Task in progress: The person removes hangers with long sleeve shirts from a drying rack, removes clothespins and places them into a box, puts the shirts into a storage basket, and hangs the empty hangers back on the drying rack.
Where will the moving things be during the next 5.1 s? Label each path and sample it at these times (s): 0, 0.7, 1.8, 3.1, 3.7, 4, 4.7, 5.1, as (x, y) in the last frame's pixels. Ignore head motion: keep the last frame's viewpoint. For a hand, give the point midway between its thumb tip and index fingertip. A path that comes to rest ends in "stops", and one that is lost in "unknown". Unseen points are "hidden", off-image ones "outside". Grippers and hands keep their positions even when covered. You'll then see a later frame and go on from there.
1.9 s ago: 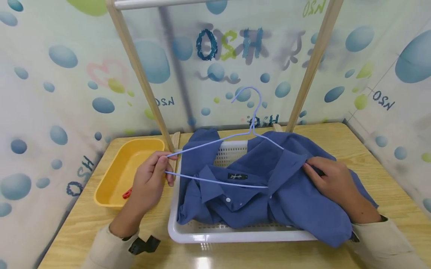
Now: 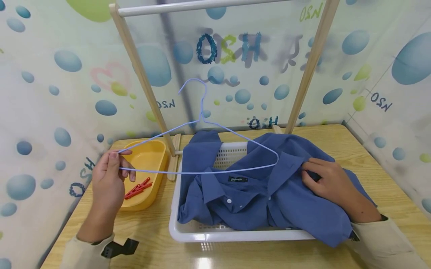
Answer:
light blue wire hanger: (201, 143) (207, 142) (254, 146) (278, 123) stops
left hand: (120, 152) (126, 148) (175, 140) (196, 147) (195, 147) (194, 148) (196, 150) (203, 153)
right hand: (299, 173) (299, 170) (312, 159) (329, 148) stops

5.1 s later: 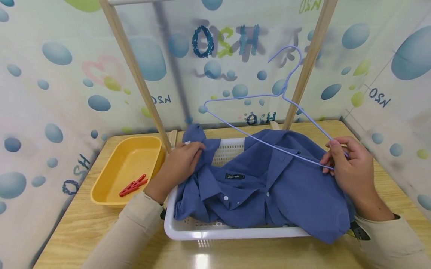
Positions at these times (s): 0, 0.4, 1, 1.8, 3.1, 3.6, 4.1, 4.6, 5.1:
light blue wire hanger: (277, 119) (276, 120) (274, 122) (275, 121) (278, 119) (280, 116) (294, 103) stops
blue long sleeve shirt: (269, 184) (269, 184) (269, 184) (270, 184) (271, 185) (273, 186) (278, 187) stops
left hand: (200, 151) (202, 154) (199, 148) (188, 145) (202, 182) (203, 192) (228, 178) (285, 174) (308, 191)
right hand: (325, 145) (325, 145) (324, 146) (324, 145) (327, 144) (330, 143) (347, 134) (344, 132) (342, 130)

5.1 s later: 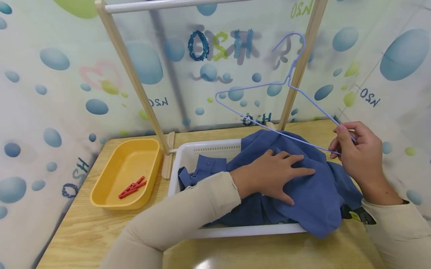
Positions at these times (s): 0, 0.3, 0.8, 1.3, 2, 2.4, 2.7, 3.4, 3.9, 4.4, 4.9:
blue long sleeve shirt: (273, 184) (273, 184) (274, 185) (275, 183) (277, 177) (269, 174) (265, 174) (266, 181) (268, 184) stops
left hand: (302, 189) (297, 190) (298, 183) (299, 177) (285, 151) (255, 139) (233, 151) (232, 172) (244, 180) (243, 182) (242, 186)
right hand: (332, 130) (336, 131) (336, 133) (338, 134) (341, 134) (343, 133) (344, 133) (337, 135) stops

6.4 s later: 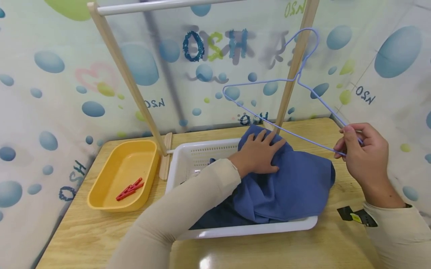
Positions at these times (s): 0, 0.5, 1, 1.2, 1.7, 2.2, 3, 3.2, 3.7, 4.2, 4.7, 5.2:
light blue wire hanger: (291, 104) (290, 105) (289, 106) (289, 106) (290, 107) (289, 107) (288, 105) (287, 105) (286, 105) (284, 107) (283, 108) hidden
left hand: (280, 154) (279, 154) (277, 151) (276, 152) (273, 162) (273, 168) (260, 169) (252, 171) (240, 174) (240, 175) (241, 180) (242, 178)
right hand: (339, 129) (336, 130) (336, 132) (336, 132) (336, 132) (335, 132) (336, 131) (335, 131) (334, 131) (332, 132) (330, 133) unknown

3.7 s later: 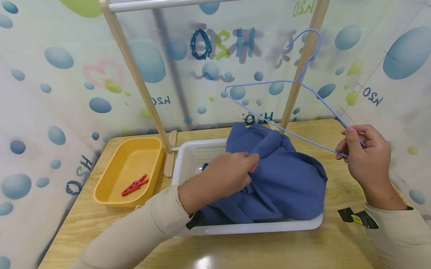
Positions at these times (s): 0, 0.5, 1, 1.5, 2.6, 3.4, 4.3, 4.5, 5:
left hand: (246, 173) (245, 174) (246, 178) (247, 177) (299, 178) (305, 180) (307, 178) (305, 173) (289, 162)

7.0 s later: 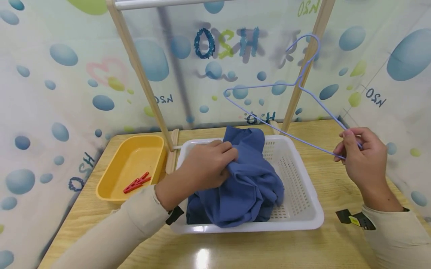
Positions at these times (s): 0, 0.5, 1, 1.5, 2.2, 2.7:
blue long sleeve shirt: (237, 181) (247, 182) (249, 181) (249, 181) (245, 180) (245, 181)
left hand: (226, 161) (247, 174) (244, 185) (245, 182) (233, 132) (240, 136)

